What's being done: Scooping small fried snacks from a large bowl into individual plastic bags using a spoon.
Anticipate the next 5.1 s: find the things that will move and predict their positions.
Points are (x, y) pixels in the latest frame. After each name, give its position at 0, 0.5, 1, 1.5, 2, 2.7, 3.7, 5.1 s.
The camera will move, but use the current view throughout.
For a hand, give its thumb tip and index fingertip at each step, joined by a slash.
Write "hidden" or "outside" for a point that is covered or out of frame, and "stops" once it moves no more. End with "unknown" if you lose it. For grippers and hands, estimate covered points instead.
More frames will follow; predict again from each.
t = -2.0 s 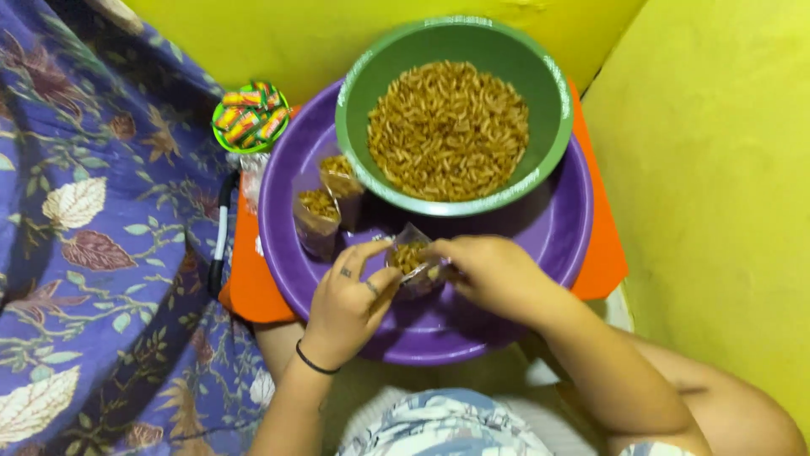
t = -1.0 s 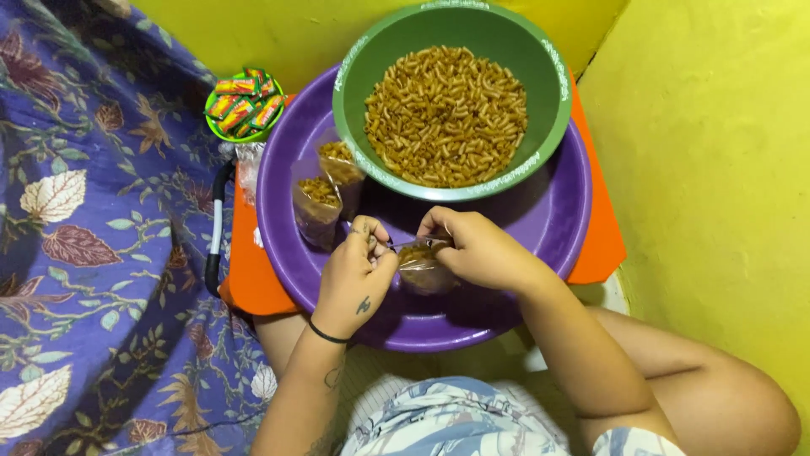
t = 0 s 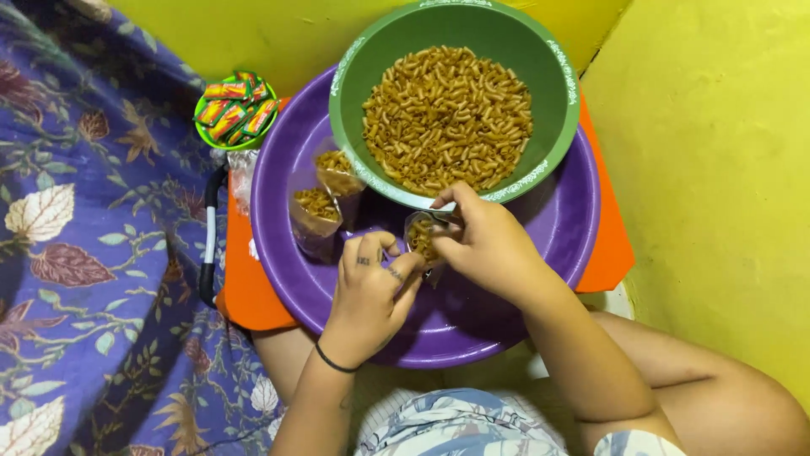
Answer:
metal spoon: (447, 219) (546, 175) (479, 129) (479, 139) (514, 185) (453, 141) (500, 188) (468, 258)
left hand: (420, 278)/(421, 268) (441, 294)/(408, 227) (442, 290)/(421, 231) (439, 289)/(420, 231) (439, 286)/(418, 228) (438, 289)/(421, 232) (460, 282)/(425, 225) (443, 272)/(433, 229)
right hand: (436, 240)/(437, 211) (558, 140)/(533, 151) (497, 115)/(491, 115) (514, 112)/(497, 120) (560, 173)/(543, 167) (472, 124)/(465, 124) (542, 178)/(520, 179) (484, 282)/(477, 269)

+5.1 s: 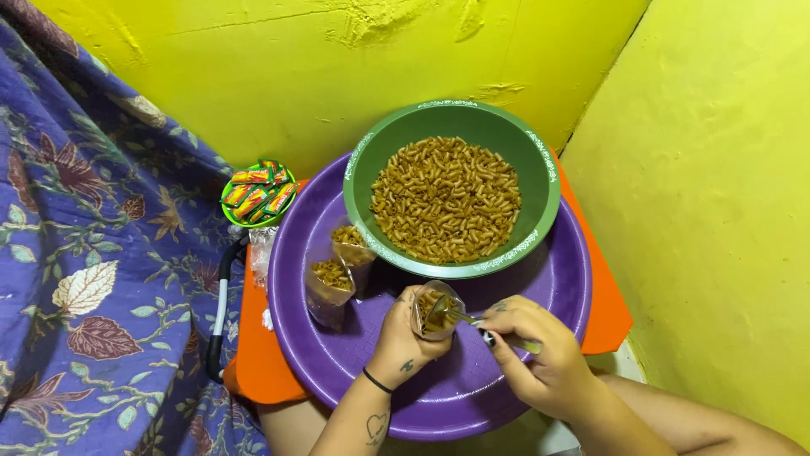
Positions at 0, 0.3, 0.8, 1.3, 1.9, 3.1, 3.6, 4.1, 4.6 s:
metal spoon: (475, 320) (475, 310) (472, 313) (474, 308) (475, 308) (474, 280) (470, 205) (459, 209) (480, 227)
left hand: (451, 336)/(439, 295) (460, 347)/(436, 292) (450, 350)/(427, 290) (450, 344)/(420, 285) (455, 344)/(428, 288) (458, 328)/(427, 290) (464, 338)/(424, 286) stops
right hand: (491, 342)/(484, 330) (491, 326)/(483, 317) (488, 329)/(482, 320) (491, 326)/(484, 317) (499, 324)/(492, 317) (506, 282)/(496, 291) (493, 195)/(488, 193) (484, 187)/(477, 190) (518, 197)/(507, 200)

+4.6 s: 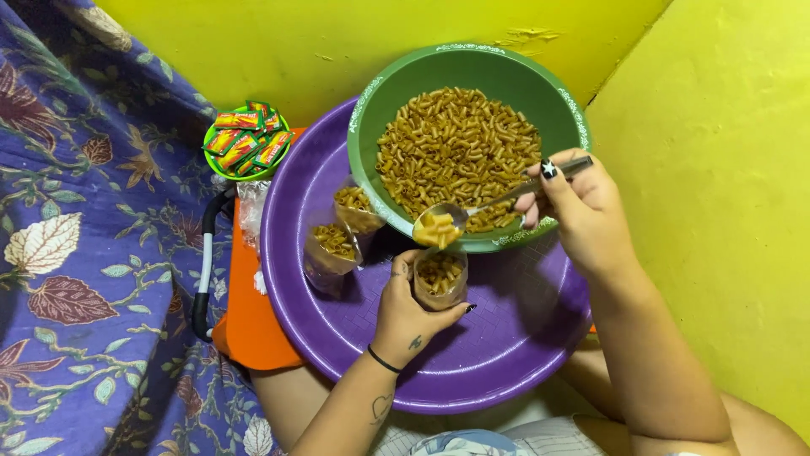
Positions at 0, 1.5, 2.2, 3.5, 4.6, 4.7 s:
metal spoon: (502, 199) (493, 303) (493, 299) (493, 300) (497, 298) (491, 303)
left hand: (467, 310)/(427, 255) (462, 311)/(442, 263) (469, 321)/(450, 269) stops
right hand: (551, 167)/(536, 170) (507, 326)/(502, 318) (510, 319)/(504, 314) (508, 322)/(505, 311) (517, 319)/(515, 315) (501, 323)/(499, 317)

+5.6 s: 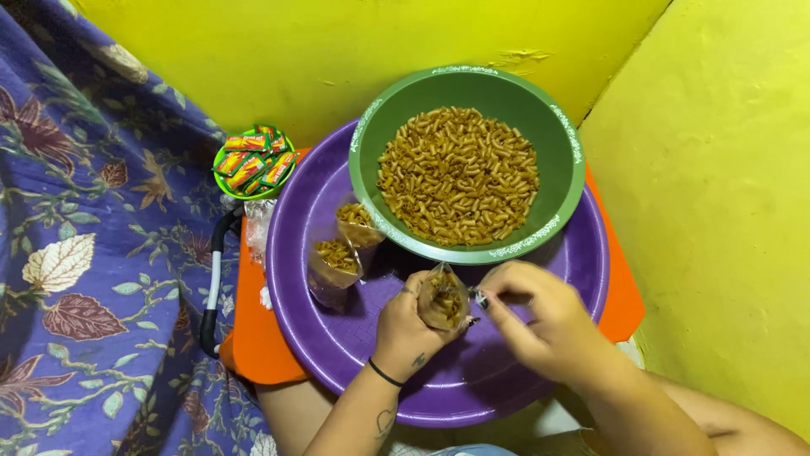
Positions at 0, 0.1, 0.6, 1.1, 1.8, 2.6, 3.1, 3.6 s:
metal spoon: (472, 294) (487, 262) (465, 174) (469, 186) (507, 262) (462, 213) stops
right hand: (490, 303)/(485, 300) (514, 270)/(518, 277) (486, 156)/(482, 156) (498, 157)/(490, 162) (549, 278)/(537, 266) (487, 273)/(489, 236) (458, 299)/(447, 294) (476, 320)/(468, 313)

